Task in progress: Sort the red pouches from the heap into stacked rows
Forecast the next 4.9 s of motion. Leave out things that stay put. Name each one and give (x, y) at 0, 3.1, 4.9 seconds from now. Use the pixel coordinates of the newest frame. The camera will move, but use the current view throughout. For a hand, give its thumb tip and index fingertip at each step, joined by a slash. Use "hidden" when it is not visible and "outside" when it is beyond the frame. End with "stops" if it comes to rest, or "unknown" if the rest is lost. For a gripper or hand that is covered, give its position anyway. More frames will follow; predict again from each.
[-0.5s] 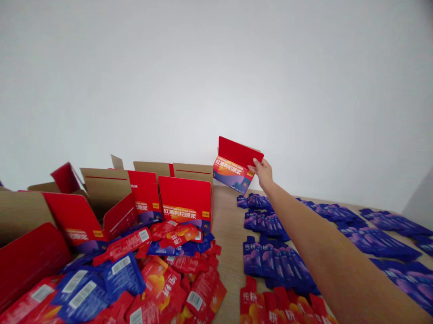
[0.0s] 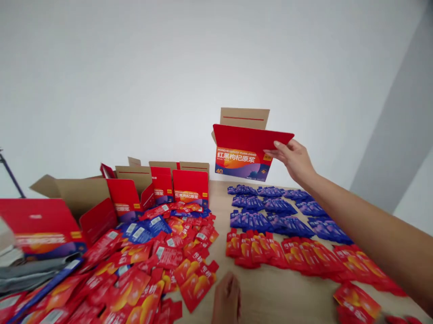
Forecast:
open red cardboard box: (245, 148) outside outside
left hand: (239, 276)/(243, 283) (115, 219)/(106, 205) (222, 228)/(225, 221)
right hand: (275, 144)/(275, 142) outside unknown

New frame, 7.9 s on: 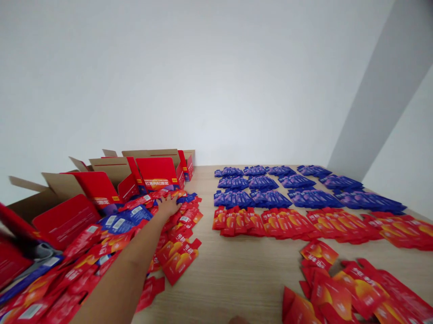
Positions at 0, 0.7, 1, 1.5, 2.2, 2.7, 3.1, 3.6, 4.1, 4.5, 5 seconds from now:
left hand: (181, 202)/(176, 195) (169, 207)/(165, 200) (165, 211)/(162, 208) outside outside outside outside (196, 301)/(206, 283) outside/(264, 303) (234, 281)/(230, 259) outside/(311, 313)

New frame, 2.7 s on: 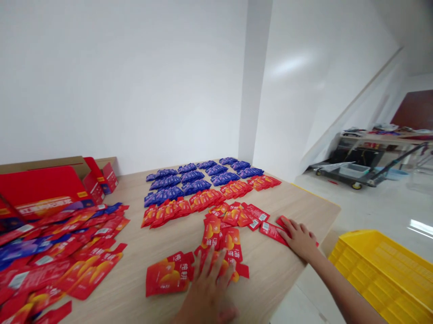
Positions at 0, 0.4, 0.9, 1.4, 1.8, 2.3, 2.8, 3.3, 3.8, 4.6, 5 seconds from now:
red pouch: hidden hidden hidden hidden hidden hidden hidden hidden (194, 238) (199, 230) (189, 249)
red pouch: hidden hidden hidden hidden hidden hidden hidden hidden hidden (161, 253) (165, 265)
red pouch: hidden hidden hidden hidden hidden hidden hidden hidden (197, 268) (191, 281) (191, 281)
left hand: (232, 312)/(235, 265) (218, 307)/(229, 279) (119, 303)/(133, 279) (181, 285)/(187, 262) (160, 259)/(158, 246) (214, 270)/(215, 248) (156, 279)/(163, 255) (238, 227)/(231, 214) (186, 270)/(197, 249) (172, 258)/(186, 242) (188, 231)/(189, 236)
right hand: (280, 229)/(282, 219) (249, 269)/(248, 249) outside/(141, 317) (206, 240)/(195, 238) (204, 230)/(199, 224) (227, 217)/(230, 210) (244, 208)/(250, 206) (243, 218)/(243, 212) (215, 236)/(211, 223) (200, 233)/(202, 229) (182, 256)/(182, 247)

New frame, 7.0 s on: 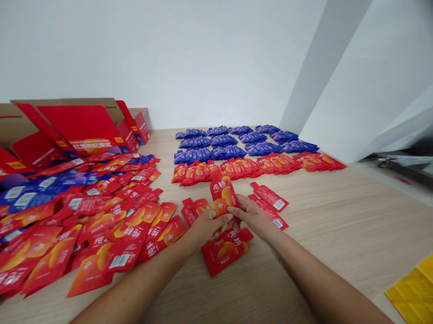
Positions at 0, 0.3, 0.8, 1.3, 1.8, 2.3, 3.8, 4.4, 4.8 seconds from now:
red pouch: (223, 195) (238, 196) (239, 207) (239, 207) (239, 207) (239, 207) (239, 207) hidden hidden
red pouch: (272, 215) (272, 215) (269, 215) (265, 211) (234, 206) (241, 212) (243, 211) (239, 218) (239, 218)
red pouch: (271, 197) (271, 197) (271, 197) (271, 197) (271, 197) (271, 197) (252, 180) (224, 207) (240, 227)
red pouch: (202, 209) (202, 209) (189, 214) (196, 214) stops
red pouch: (190, 214) (190, 214) (179, 217) stops
red pouch: (225, 252) (235, 245) (216, 240) hidden hidden hidden (183, 268) stops
left hand: (234, 212)/(221, 231) (250, 252)/(246, 233) (213, 252)/(222, 228) (231, 226)/(228, 227) (239, 218)/(230, 236) (241, 222)/(235, 247) (237, 215)/(239, 205) (238, 219)/(233, 226) (250, 245)/(233, 250)
right hand: (226, 207)/(227, 207) (240, 197)/(245, 207) (257, 205)/(263, 200) (257, 198)/(258, 192) (243, 190)/(238, 186) (245, 204)/(235, 201) (252, 189)/(253, 178) (228, 207)/(226, 205) (236, 198)/(233, 201)

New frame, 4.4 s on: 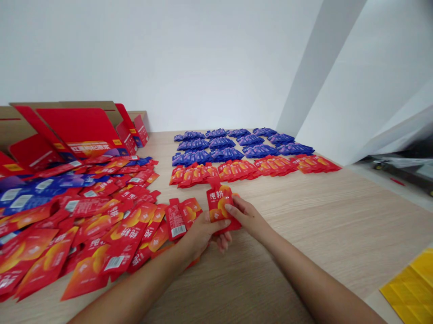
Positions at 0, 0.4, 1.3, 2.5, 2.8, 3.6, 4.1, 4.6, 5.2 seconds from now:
red pouch: (220, 207) (234, 227) (263, 203) (253, 210) (253, 210) (253, 210) (253, 210) hidden hidden
red pouch: (191, 212) (191, 212) (195, 217) (214, 200) (231, 211) (268, 208) (254, 226) stops
red pouch: (176, 220) (176, 220) (176, 220) (176, 220) (176, 220) (176, 220) (194, 216) (205, 223) (235, 224)
left hand: (234, 220)/(229, 227) (246, 245)/(229, 251) (201, 212)/(200, 204) (206, 187)/(201, 195) (233, 219)/(224, 218) (194, 206)/(185, 207) (201, 226)/(194, 208) (211, 218)/(218, 217) (243, 241)/(237, 247)
right hand: (224, 207)/(222, 206) (232, 199)/(230, 202) (258, 184)/(258, 191) (230, 200)/(228, 215) (243, 189)/(240, 197) (266, 178)/(271, 191) (256, 182)/(254, 182) (231, 202)/(228, 196) (244, 187)/(243, 205)

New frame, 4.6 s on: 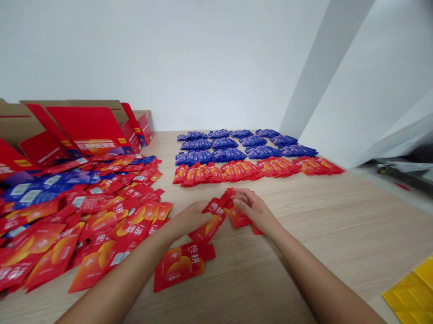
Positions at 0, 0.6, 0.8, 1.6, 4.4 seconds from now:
red pouch: (208, 221) (238, 223) (233, 212) (260, 202) (248, 205)
red pouch: (181, 265) (181, 265) (181, 265) (181, 266) (230, 211)
left hand: (214, 217)/(221, 216) (246, 240)/(240, 246) (239, 227)/(232, 235) (195, 261)/(200, 234) (167, 195)/(160, 192)
right hand: (234, 201)/(231, 195) (248, 187)/(246, 205) (244, 190)/(242, 201) (257, 201)/(262, 209) (249, 191)/(255, 203)

